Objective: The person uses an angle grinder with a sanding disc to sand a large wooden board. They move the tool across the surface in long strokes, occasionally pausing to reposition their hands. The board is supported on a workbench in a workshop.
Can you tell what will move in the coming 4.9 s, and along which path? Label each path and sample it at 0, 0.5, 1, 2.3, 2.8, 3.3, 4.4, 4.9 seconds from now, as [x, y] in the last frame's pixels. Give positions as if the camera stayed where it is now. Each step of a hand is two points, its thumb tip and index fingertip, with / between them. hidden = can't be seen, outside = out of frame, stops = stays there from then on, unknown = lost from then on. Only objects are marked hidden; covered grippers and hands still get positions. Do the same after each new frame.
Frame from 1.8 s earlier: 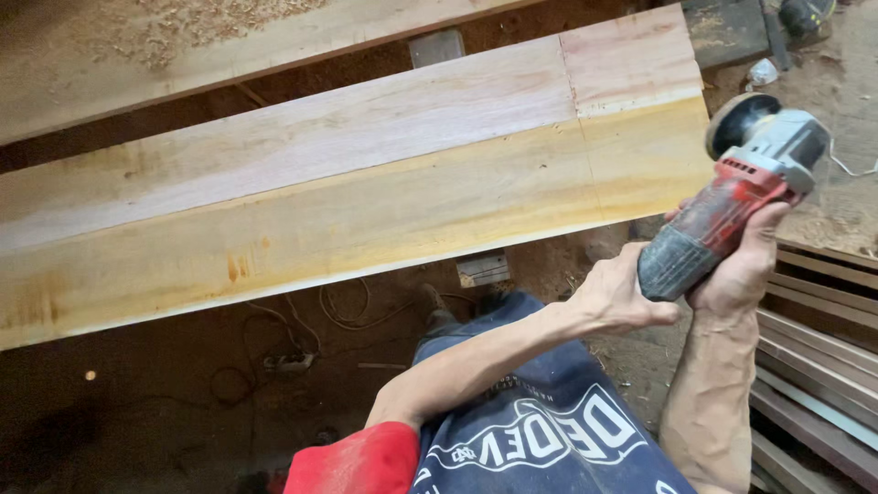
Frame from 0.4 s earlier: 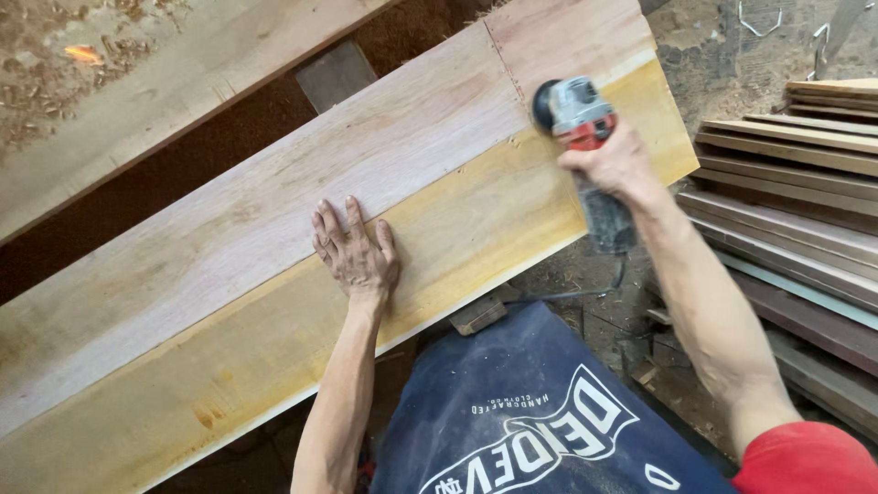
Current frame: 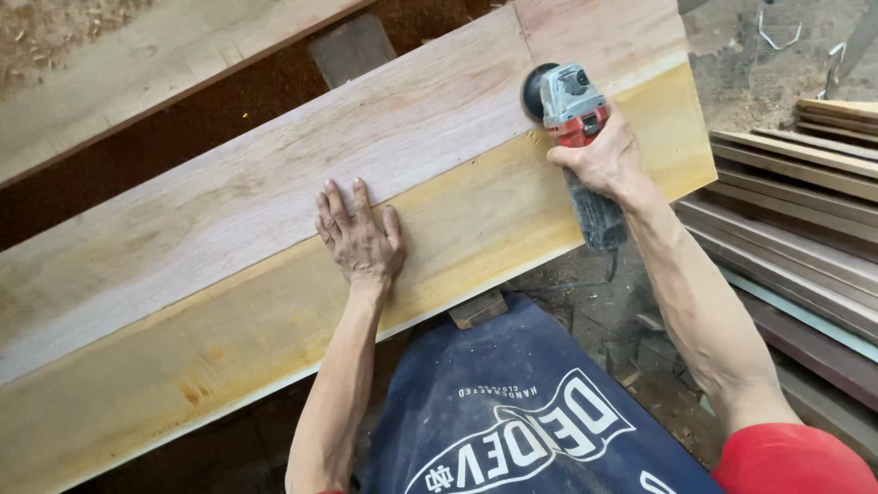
red and grey angle grinder: [582, 144] [589, 109] [550, 100] [658, 35] [491, 135] [582, 148] [583, 88] [567, 94]
left hand: [391, 210]/[357, 180] [398, 210]/[363, 178] [407, 209]/[363, 173] [406, 201]/[363, 164] [400, 195]/[364, 159] [401, 198]/[363, 164] [407, 196]/[372, 161] [409, 198]/[376, 164]
right hand: [555, 150]/[587, 108] [561, 118]/[579, 97] [519, 112]/[539, 92] [627, 35]/[648, 8] [474, 157]/[509, 92] [555, 150]/[595, 109] [550, 91]/[568, 71] [532, 93]/[580, 52]

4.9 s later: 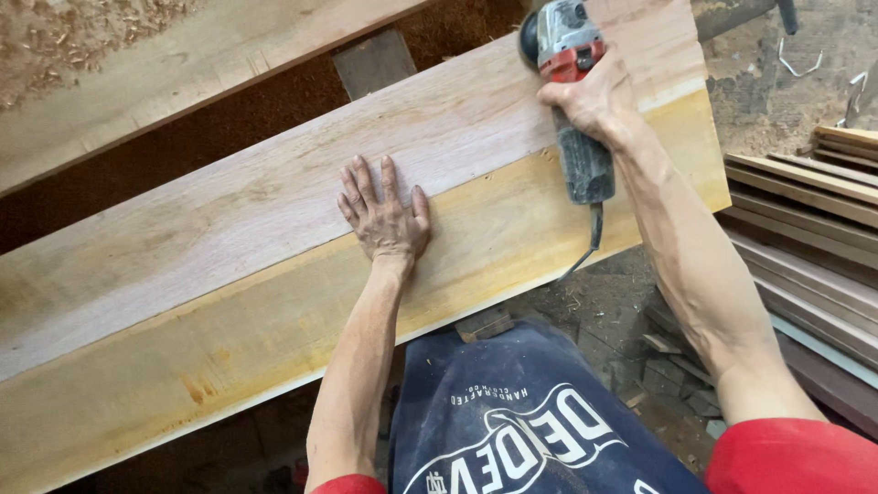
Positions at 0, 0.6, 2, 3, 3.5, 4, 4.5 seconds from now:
red and grey angle grinder: [576, 91] [682, 144] [516, 289] [560, 264] [626, 229] [464, 275] [570, 227]
long pink and yellow wooden board: [370, 226] [370, 226] [308, 240] [332, 294] stops
left hand: [418, 193]/[385, 159] [413, 189]/[381, 157] [261, 135]/[245, 146] [412, 279]/[373, 254] [447, 268]/[407, 242] [406, 263]/[381, 241] [424, 265]/[391, 236]
right hand: [542, 89]/[588, 51] [654, 137]/[699, 109] [514, 279]/[514, 264] [545, 280]/[570, 235] [603, 237]/[633, 203] [451, 292]/[476, 243] [547, 233]/[580, 201]

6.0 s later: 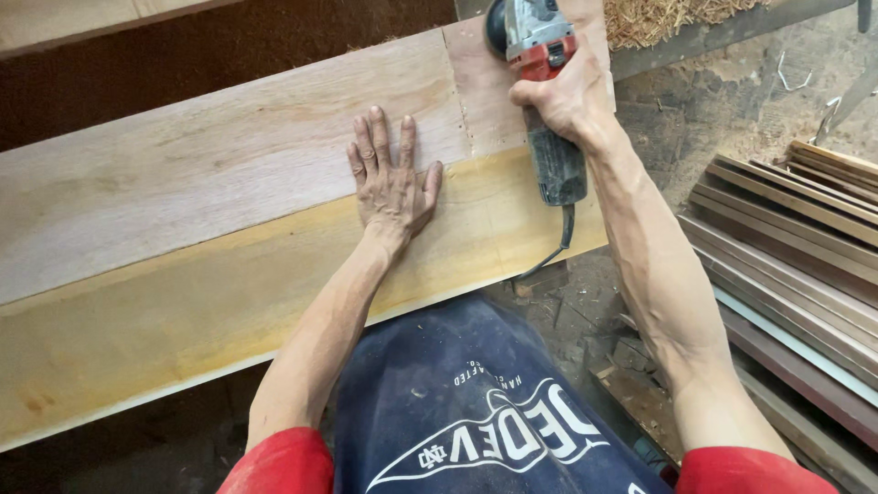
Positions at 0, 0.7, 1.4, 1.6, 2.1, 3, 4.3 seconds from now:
red and grey angle grinder: [545, 85] [614, 59] [430, 98] [511, 86] [619, 94] [588, 203] [570, 205]
left hand: [439, 170]/[405, 117] [433, 171]/[397, 117] [432, 171]/[382, 119] [433, 168]/[382, 117] [434, 170]/[392, 116] [415, 172]/[390, 129] [597, 181]/[601, 174]
right hand: [514, 96]/[546, 43] [582, 51]/[598, 25] [403, 110]/[437, 67] [482, 95]/[513, 63] [593, 89]/[629, 65] [569, 203]/[602, 184] [542, 216]/[571, 181]

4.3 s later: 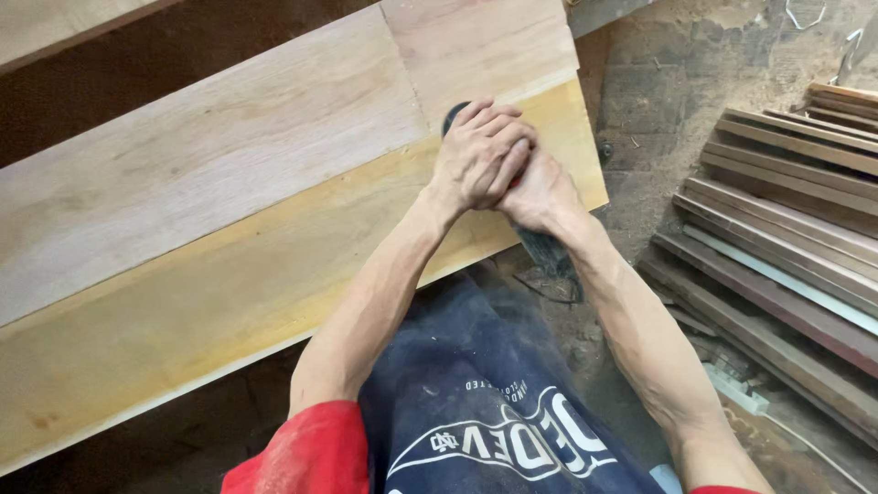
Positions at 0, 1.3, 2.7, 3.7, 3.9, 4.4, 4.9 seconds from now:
red and grey angle grinder: [508, 178] [424, 216] [537, 236] [574, 247] [584, 246] [365, 257] [263, 259]
left hand: [525, 149]/[531, 140] [427, 193]/[437, 185] [555, 219]/[562, 207] [599, 232]/[603, 220] [613, 225]/[613, 211] [356, 236]/[362, 222] [230, 239]/[243, 231]
right hand: [480, 194]/[513, 150] [417, 225]/[432, 185] [528, 242]/[544, 213] [557, 260]/[579, 225] [566, 254]/[577, 229] [350, 265]/[364, 226] [250, 269]/[264, 212]

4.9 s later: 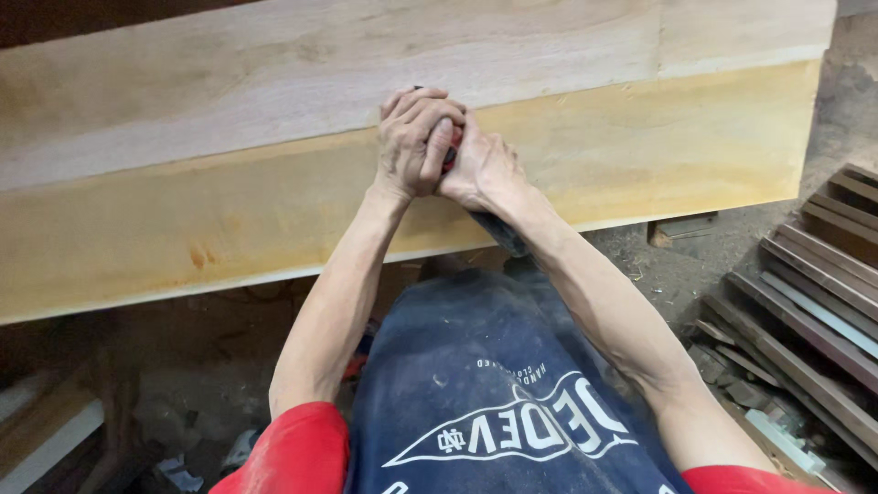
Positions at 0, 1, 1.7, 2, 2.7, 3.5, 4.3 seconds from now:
red and grey angle grinder: [456, 159] [783, 175] [462, 146] [510, 128] [735, 107] [569, 38] [699, 15]
left hand: [449, 127]/[457, 123] [837, 149]/[839, 138] [466, 109]/[477, 105] [482, 89]/[486, 69] [485, 105]/[457, 55] [421, 93]/[369, 39] [429, 98]/[386, 34]
right hand: [435, 166]/[456, 115] [750, 176]/[799, 137] [450, 153]/[472, 104] [487, 148]/[524, 101] [703, 101]/[731, 76] [536, 56]/[572, 5] [662, 20]/[690, 3]

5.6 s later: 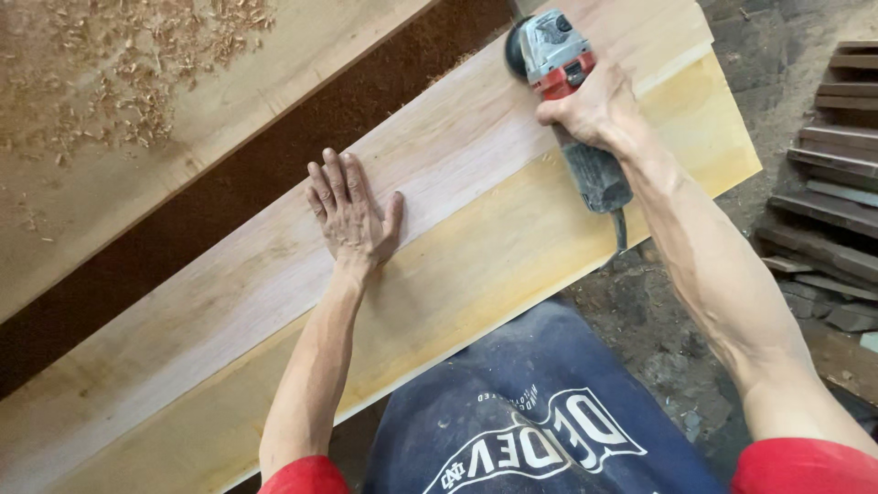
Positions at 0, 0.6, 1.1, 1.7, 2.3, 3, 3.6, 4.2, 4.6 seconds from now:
red and grey angle grinder: [572, 103] [575, 80] [648, 137] [612, 160] [591, 139] [713, 116] [588, 192] [473, 306] [633, 219]
left hand: [399, 195]/[344, 152] [397, 192]/[343, 150] [399, 190]/[348, 146] [400, 184]/[348, 141] [404, 182]/[351, 138] [419, 181]/[368, 138] [459, 170]/[431, 138] [475, 287]/[478, 268] [658, 196]/[657, 185]
right hand: [549, 104]/[578, 64] [547, 90]/[576, 56] [612, 143]/[629, 122] [591, 163]/[619, 131] [570, 142]/[610, 101] [684, 122]/[703, 101] [574, 211]/[591, 157] [469, 313]/[476, 292] [607, 239]/[618, 195]

